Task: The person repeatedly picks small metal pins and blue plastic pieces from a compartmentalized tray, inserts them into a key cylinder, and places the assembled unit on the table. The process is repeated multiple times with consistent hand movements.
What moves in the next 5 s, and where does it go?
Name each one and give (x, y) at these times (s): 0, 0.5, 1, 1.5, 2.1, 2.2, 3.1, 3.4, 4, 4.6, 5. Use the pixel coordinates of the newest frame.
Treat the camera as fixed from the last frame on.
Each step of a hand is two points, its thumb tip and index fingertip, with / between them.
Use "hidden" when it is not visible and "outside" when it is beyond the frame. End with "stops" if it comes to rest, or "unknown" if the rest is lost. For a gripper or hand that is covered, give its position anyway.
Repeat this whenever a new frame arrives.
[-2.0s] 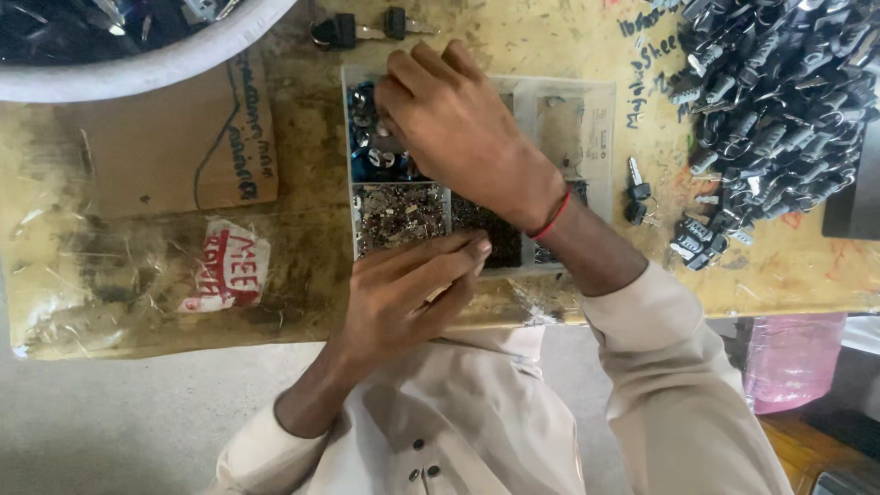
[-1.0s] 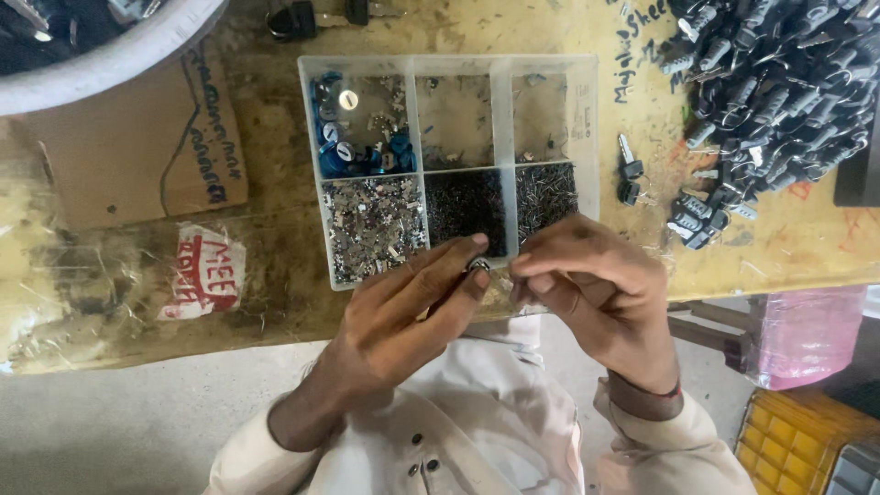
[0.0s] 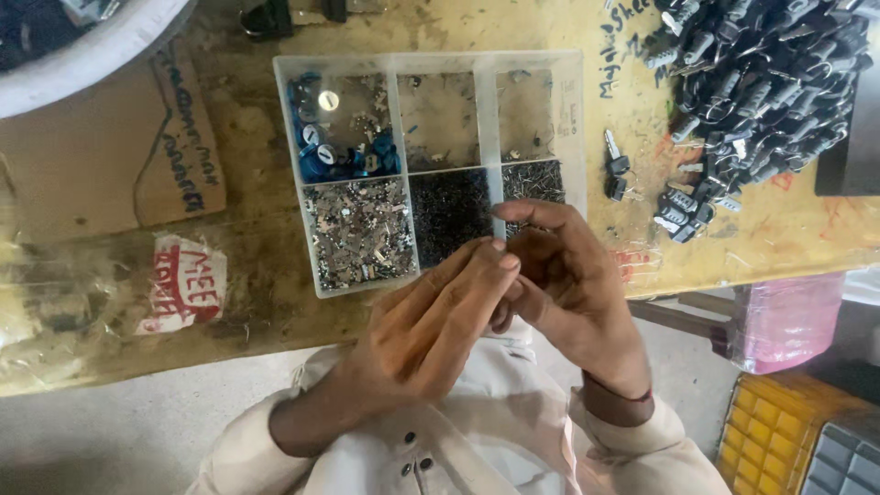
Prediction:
blue round lock cap: (494, 261) (492, 251) (497, 249) (496, 258) (491, 278) (490, 279) hidden hidden hidden hidden hidden
pair of black-headed keys on a ring: (616, 166) (615, 156) (624, 238) (544, 267) hidden hidden hidden hidden hidden hidden hidden
left hand: (491, 294)/(494, 260) (469, 261)/(482, 225) (462, 268)/(486, 228) (464, 284)/(478, 237) (466, 301)/(471, 274) (469, 303)/(468, 280) (382, 282)/(391, 251) (375, 256)/(377, 233) (377, 244)/(368, 239) (378, 259)/(364, 256) (382, 267)/(369, 254)
right hand: (503, 287)/(505, 211) (626, 164)/(646, 143) (632, 233)/(631, 195) (548, 264)/(551, 220) (511, 281)/(500, 224) (503, 286)/(502, 226) (486, 244)/(479, 181) (470, 242)/(468, 217) (473, 223)/(478, 210) (508, 200)/(507, 191) (508, 197)/(499, 195)

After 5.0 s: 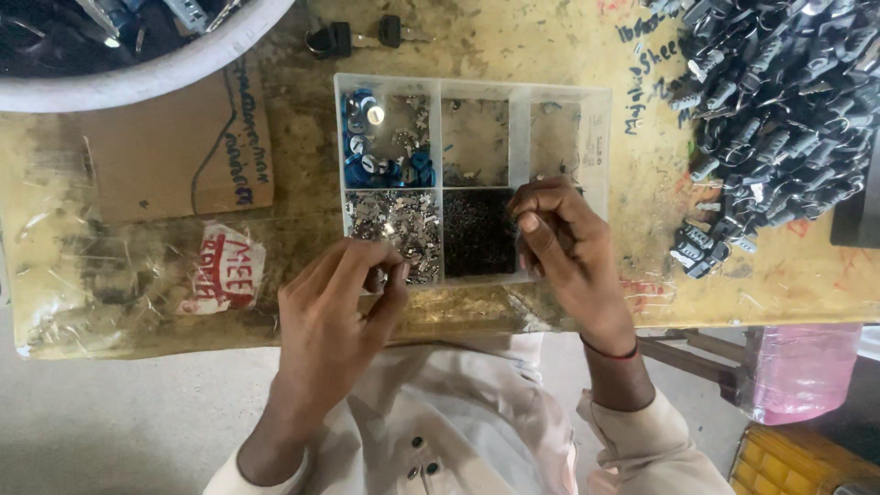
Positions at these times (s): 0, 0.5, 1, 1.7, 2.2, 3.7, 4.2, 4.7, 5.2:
small metal shutter plate: hidden (409, 269) (413, 271) (476, 238) (495, 243) (490, 260) (486, 254) (499, 268) (499, 283)
left hand: (400, 273)/(390, 259) (406, 274)/(404, 259) (404, 276)/(399, 252) (461, 242)/(468, 227) (482, 253)/(487, 229) (477, 270)/(485, 252) (475, 265)/(479, 251) (489, 276)/(493, 259) (485, 291)/(487, 277)
right hand: (527, 218)/(518, 215) (508, 236)/(505, 231) (494, 248)/(498, 241) (509, 237)/(499, 236) (509, 243)/(497, 244) (579, 236)/(573, 220) (572, 232)/(569, 221) (560, 264)/(566, 254) (518, 284)/(521, 277)

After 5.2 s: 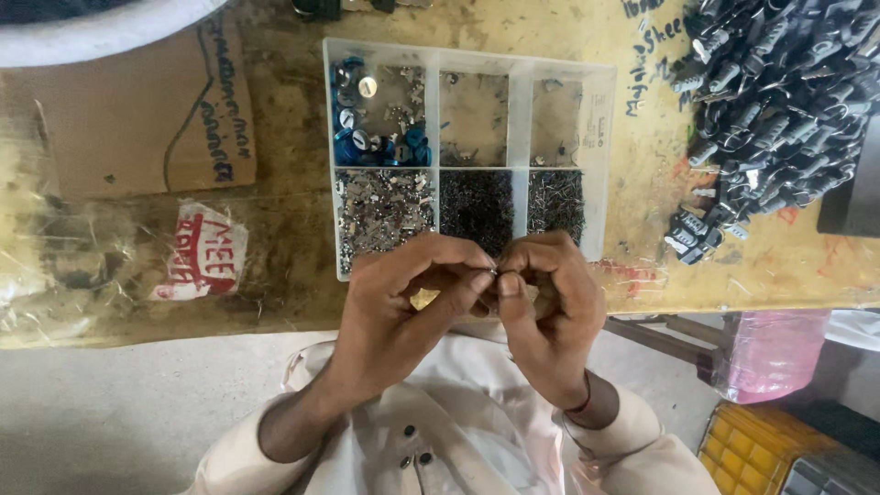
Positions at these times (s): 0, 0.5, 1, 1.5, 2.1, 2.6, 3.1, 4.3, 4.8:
small metal shutter plate: (492, 271) (490, 289) (482, 297) (463, 264) (510, 293) (512, 283) hidden (492, 260) (509, 284)
grey metal lock cylinder: hidden hidden hidden (711, 86) (671, 153) (522, 269) (485, 263) (555, 234) (536, 278)
pair of black-headed keys on a ring: hidden hidden hidden (735, 107) (671, 198) hidden hidden (657, 169) (657, 169)
left hand: (478, 279)/(480, 264) (475, 298)/(485, 278) (470, 301)/(476, 288) (447, 264)/(453, 260) (495, 290)/(510, 279) (500, 284)/(508, 270) (463, 275)/(473, 260) (477, 263)/(489, 257) (491, 283)/(498, 283)
right hand: (511, 272)/(514, 264) (495, 280)/(509, 267) (527, 282)/(531, 241) (705, 106)/(722, 91) (668, 182)/(673, 139) (544, 280)/(557, 260) (551, 298)/(527, 272) (579, 243)/(553, 200) (529, 286)/(530, 258)

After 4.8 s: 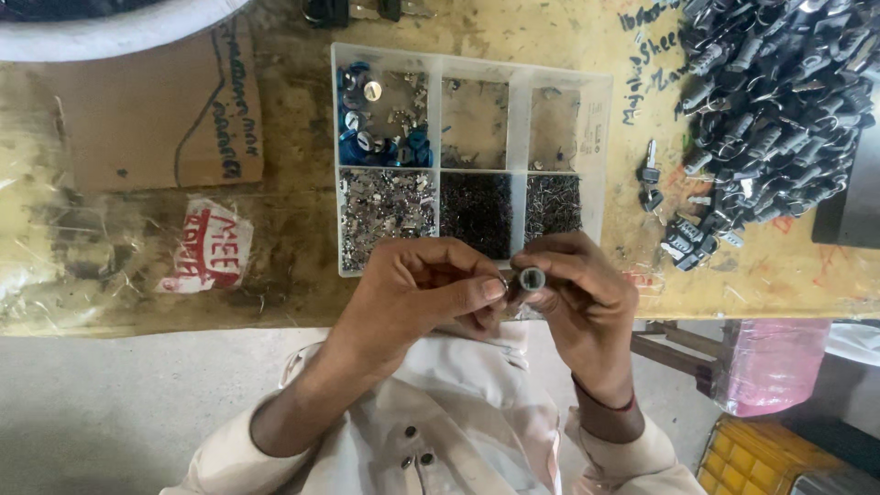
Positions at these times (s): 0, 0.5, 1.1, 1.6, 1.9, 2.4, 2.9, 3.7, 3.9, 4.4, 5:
grey metal lock cylinder: (531, 279) (508, 289) (492, 307) (475, 302) (476, 279) hidden hidden (491, 238) (480, 242) (507, 256) hidden
blue round lock cap: hidden hidden hidden hidden hidden hidden hidden hidden (597, 106) (540, 259) (504, 275)
left hand: (486, 282)/(494, 283) (486, 294)/(481, 292) (472, 308)/(465, 307) (455, 304)/(454, 295) (486, 299)/(481, 275) (485, 284)/(478, 255) (459, 224)/(461, 188) (471, 278)/(487, 245) (460, 267)/(485, 241) (500, 288)/(506, 268) (520, 294)/(522, 273)
right hand: (524, 287)/(525, 259) (514, 291)/(515, 268) (508, 297)/(499, 284) (500, 297)/(478, 280) (480, 308)/(487, 266) (484, 285)/(497, 250) (536, 190)/(541, 162) (413, 89)/(421, 64) (597, 117)/(610, 85) (542, 267)/(552, 237) (515, 274)/(531, 258)

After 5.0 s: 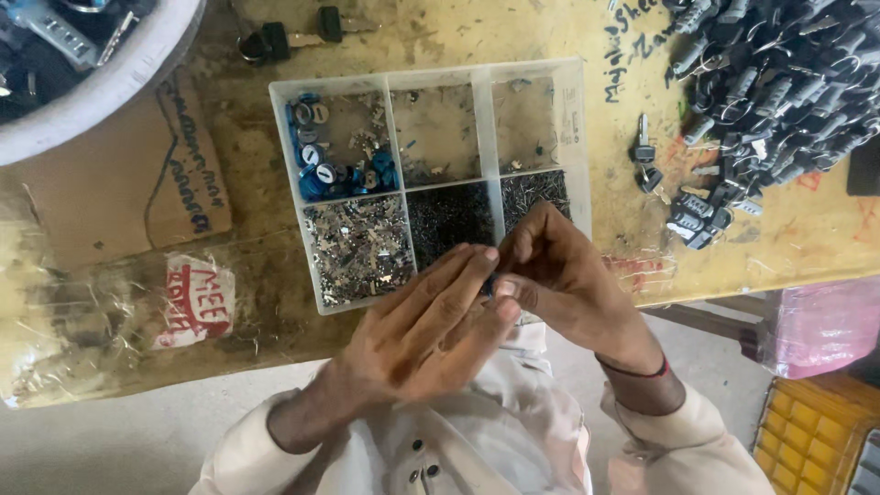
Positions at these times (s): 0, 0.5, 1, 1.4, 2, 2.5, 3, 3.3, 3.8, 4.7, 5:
pair of black-headed keys on a ring: (645, 155) (645, 155) (606, 186) (569, 215) (500, 270) (510, 279) (519, 287) (524, 291) (507, 303) (527, 298) (542, 297)
blue round lock cap: (490, 286) (471, 285) (458, 260) (478, 261) hidden hidden (482, 288) (496, 289) (479, 301) (498, 306) (504, 307)
left hand: (506, 307)/(502, 286) (440, 281)/(456, 256) (433, 260)/(437, 234) (441, 264)/(463, 236) (452, 301)/(464, 260) (449, 320)/(468, 277) (469, 307)/(461, 287) (481, 306)/(469, 259) (455, 317)/(462, 280) (475, 315)/(484, 277) (474, 321)/(484, 285)
right hand: (503, 282)/(520, 261) (513, 264)/(513, 235) (661, 130)/(667, 136) (551, 249)/(551, 235) (506, 287)/(434, 244) (522, 310)/(456, 239) (503, 314)/(493, 253) (521, 300)/(527, 218) (494, 318)/(495, 270) (506, 317)/(522, 278) (521, 313)/(533, 290)

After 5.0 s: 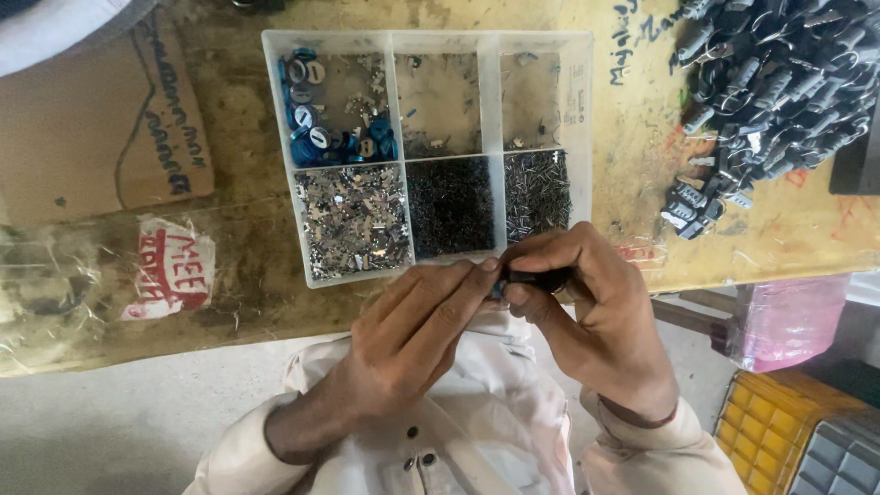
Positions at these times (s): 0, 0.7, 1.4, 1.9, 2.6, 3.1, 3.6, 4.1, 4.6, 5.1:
grey metal lock cylinder: hidden (468, 305) (482, 308) (455, 247) (468, 261) (493, 280) (513, 296) (558, 230) (534, 228) (534, 228)
pair of black-headed keys on a ring: (539, 278) (542, 320) (648, 272) (650, 150) (651, 148) (651, 148) (651, 148) (651, 148) (651, 148) (665, 141)
blue round lock cap: (498, 289) (481, 309) (589, 252) (598, 129) stops
left hand: (467, 302)/(481, 264) (466, 319)/(481, 282) (468, 316)/(493, 292) (442, 259)/(460, 232) (465, 276)/(469, 240) (467, 327)/(491, 275) (482, 327)/(503, 289) (439, 282)/(446, 264) (364, 232)/(359, 220) (358, 235)/(349, 220)
right hand: (514, 295)/(528, 272) (492, 328)/(487, 280) (610, 238)/(617, 232) (648, 165)/(650, 146) (601, 198)/(592, 181) (491, 314)/(500, 276) (522, 321)/(529, 294) (578, 239)/(586, 222) (566, 229)/(565, 213) (576, 176)/(578, 174)

